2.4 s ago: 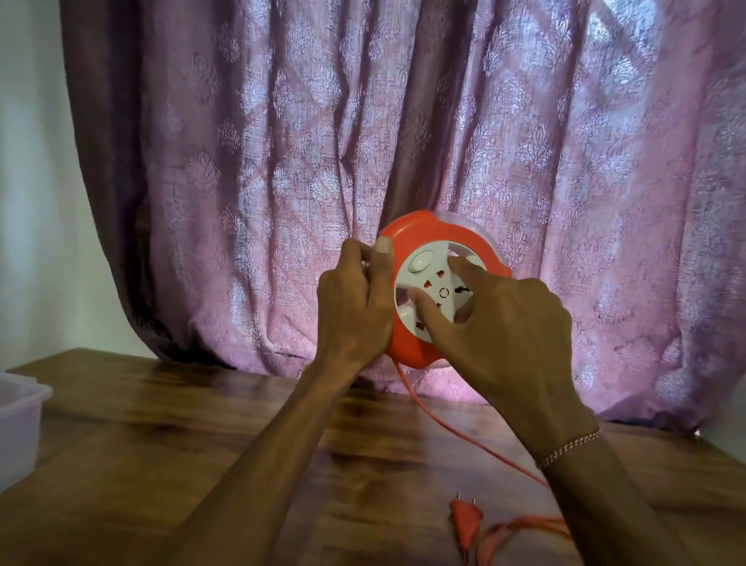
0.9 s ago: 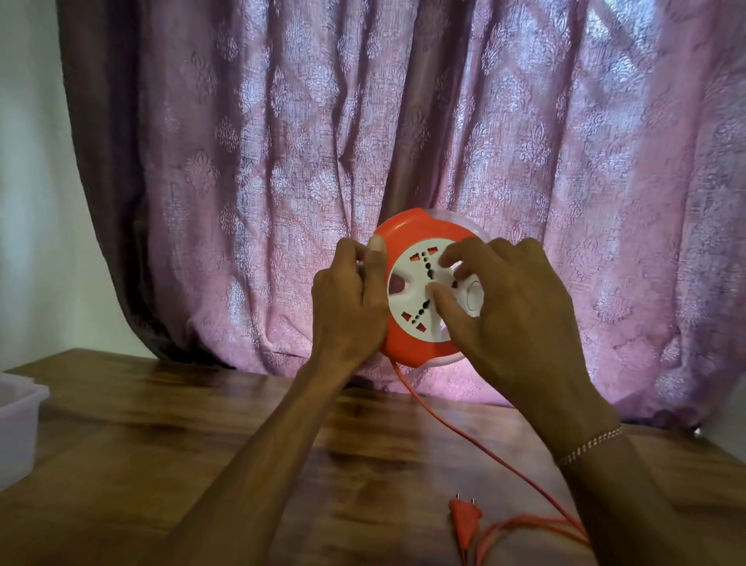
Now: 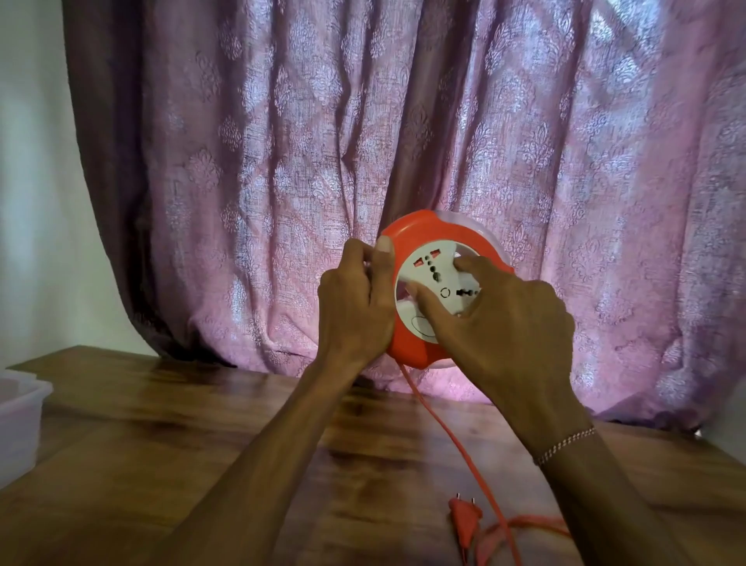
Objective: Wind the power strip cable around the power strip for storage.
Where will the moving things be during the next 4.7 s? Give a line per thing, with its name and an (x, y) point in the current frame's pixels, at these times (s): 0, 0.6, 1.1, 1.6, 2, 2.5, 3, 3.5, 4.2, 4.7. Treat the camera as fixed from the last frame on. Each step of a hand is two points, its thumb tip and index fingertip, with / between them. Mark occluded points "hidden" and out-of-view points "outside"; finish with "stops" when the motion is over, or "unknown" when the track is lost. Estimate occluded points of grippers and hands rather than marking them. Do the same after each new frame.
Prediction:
right hand: (414, 281)/(458, 251) (454, 324)/(401, 282) (406, 289)/(443, 242) (456, 301)/(430, 284) (455, 324)/(408, 293) (420, 281)/(459, 259) (458, 320)/(403, 284) (419, 283)/(457, 249) (452, 323)/(402, 282) (411, 288)/(450, 240)

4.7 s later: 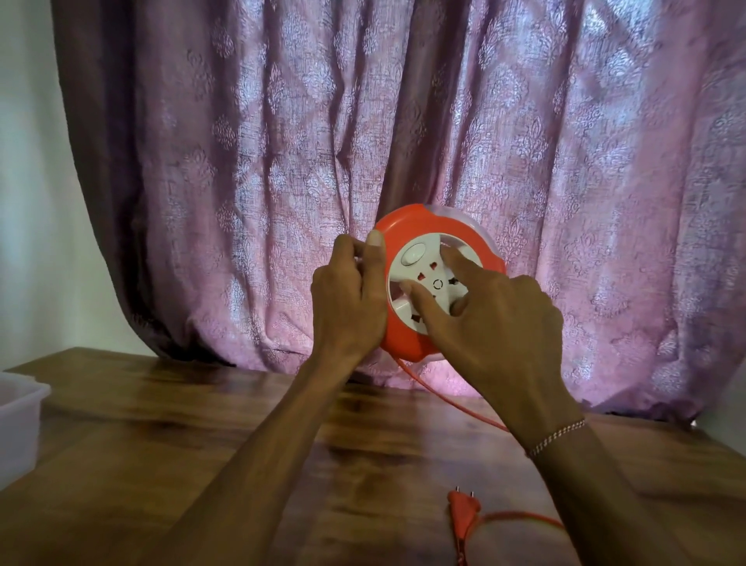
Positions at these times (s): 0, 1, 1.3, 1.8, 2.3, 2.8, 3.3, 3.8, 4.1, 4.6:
right hand: (406, 283)/(443, 235) (408, 285)/(443, 238) (419, 275)/(448, 248) (450, 311)/(397, 278) (407, 278)/(446, 233) (462, 317)/(404, 282) (415, 300)/(425, 237) (441, 284)/(438, 263) (457, 320)/(403, 289) (408, 279)/(441, 239)

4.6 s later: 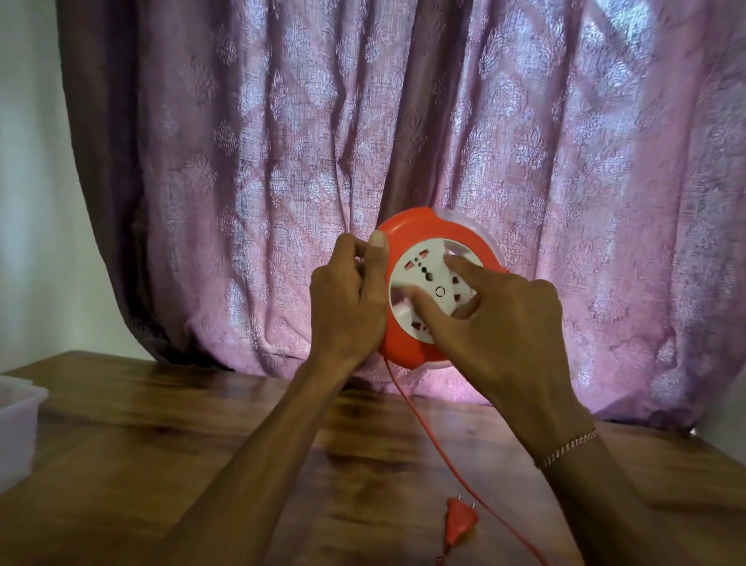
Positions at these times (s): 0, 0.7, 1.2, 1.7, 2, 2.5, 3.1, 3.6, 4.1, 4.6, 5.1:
right hand: (408, 287)/(441, 247) (450, 323)/(399, 285) (405, 286)/(447, 246) (452, 306)/(414, 275) (448, 324)/(399, 284) (409, 290)/(451, 248) (465, 325)/(404, 289) (407, 308)/(438, 247) (431, 292)/(440, 274) (450, 325)/(405, 283) (408, 292)/(448, 252)

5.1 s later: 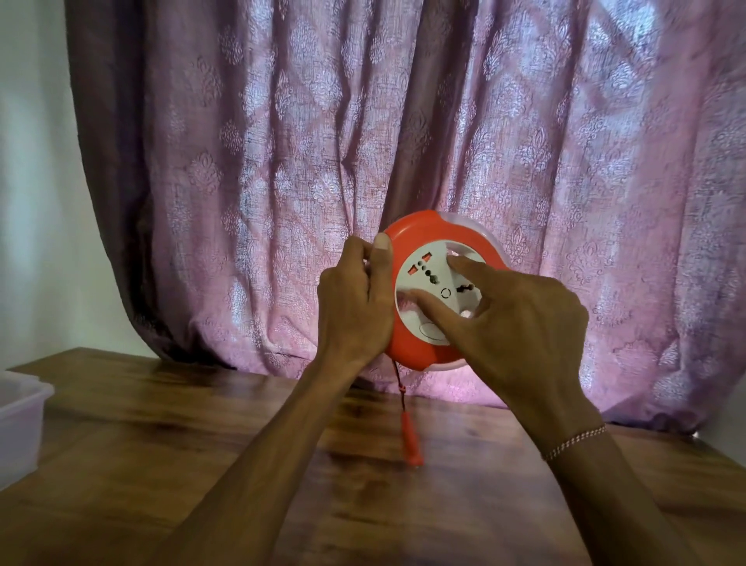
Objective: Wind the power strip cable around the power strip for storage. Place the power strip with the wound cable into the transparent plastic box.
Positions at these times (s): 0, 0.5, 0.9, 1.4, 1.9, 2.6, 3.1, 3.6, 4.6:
round orange and white power strip reel with cable: (445, 292) (443, 291) (447, 302) (442, 298) (440, 299) (431, 286) (396, 283) (202, 290) outside
transparent plastic box with red latches: (19, 427) (19, 427) (19, 427) (19, 427) (19, 427) (19, 427) (19, 427) (19, 427) outside
left hand: (385, 237)/(384, 269) (383, 236)/(380, 267) (395, 241)/(387, 272) (382, 239)/(380, 273) (384, 239)/(379, 271) (360, 229)/(364, 269) (304, 228)/(324, 270) (44, 265)/(89, 289) (1, 466)/outside
right hand: (413, 291)/(452, 252) (460, 323)/(403, 291) (417, 326)/(428, 258) (414, 305)/(438, 259) (458, 323)/(407, 305) (451, 290)/(449, 253) (409, 281)/(419, 273) (231, 281)/(264, 277) (28, 317)/(74, 313)

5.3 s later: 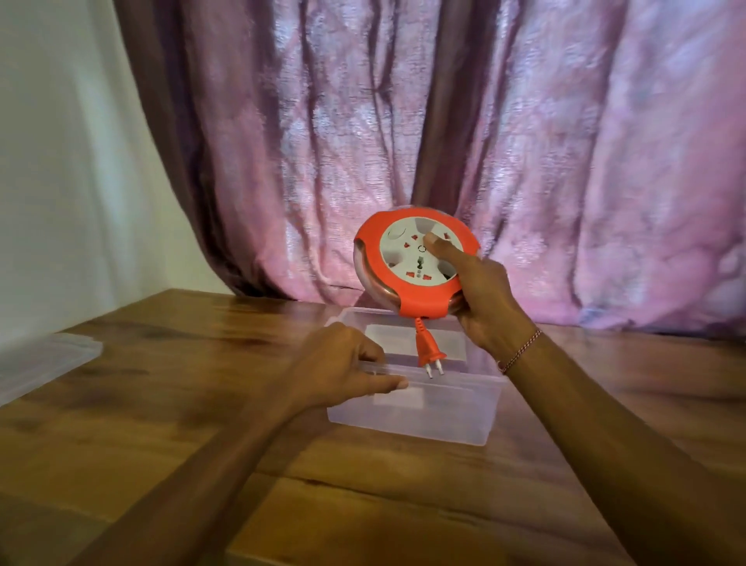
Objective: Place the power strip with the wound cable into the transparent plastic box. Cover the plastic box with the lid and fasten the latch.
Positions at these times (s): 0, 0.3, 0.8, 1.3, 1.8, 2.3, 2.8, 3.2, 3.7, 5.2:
round orange and white power strip reel with cable: (417, 256) (478, 269) (447, 365) (453, 374) stops
transparent plastic box with red latches: (417, 380) (468, 388) (464, 390) (467, 388) (456, 365) (456, 365) (456, 365) (456, 365) (456, 365) (463, 393)
transparent plastic lid: (41, 363) (41, 363) (41, 363) (41, 363) (41, 363) (41, 363) outside outside (85, 286) (469, 344)
left hand: (409, 377)/(378, 381) (467, 392)/(431, 387) (462, 392)/(419, 384) (464, 391)/(423, 382) (324, 336)/(295, 297) (48, 372)/outside outside outside (5, 274)/(67, 293) (396, 317)/(399, 315)
right hand: (423, 244)/(428, 248) (491, 253)/(493, 256) (456, 364)/(449, 356) (460, 368)/(487, 357) (322, 320)/(340, 284) (84, 355)/(108, 330) (19, 348)/(60, 327) (51, 327)/(90, 310) (252, 217)/(218, 254) (538, 325)/(540, 346)

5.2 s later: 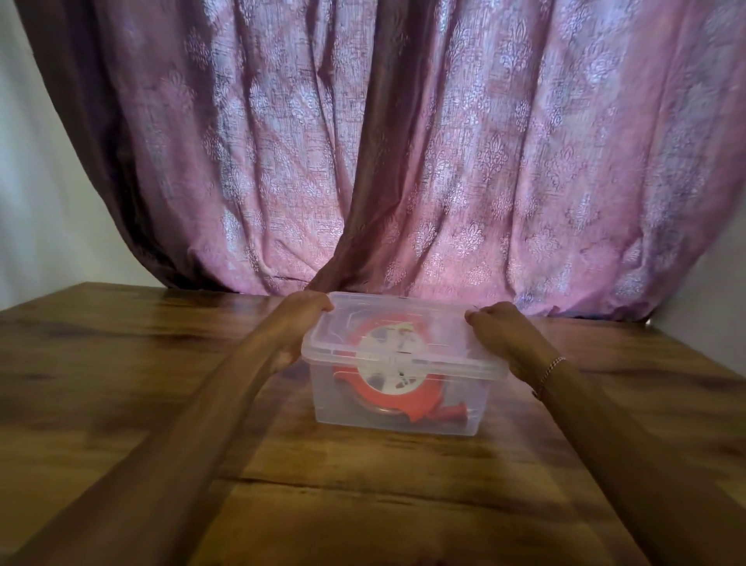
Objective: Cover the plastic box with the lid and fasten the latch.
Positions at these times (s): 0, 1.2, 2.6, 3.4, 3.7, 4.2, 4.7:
round orange and white power strip reel with cable: (393, 363) (393, 363) (349, 355) outside outside outside outside
transparent plastic box with red latches: (401, 379) (397, 381) (354, 369) outside outside outside outside
transparent plastic lid: (403, 331) (401, 337) (350, 326) outside outside outside outside
left hand: (333, 307)/(338, 305) (332, 323)/(323, 334) (285, 332)/(290, 311) outside outside outside outside
right hand: (469, 311)/(472, 331) (470, 337)/(473, 361) (424, 318)/(429, 314) (60, 298)/(51, 296) outside outside outside/(16, 260)

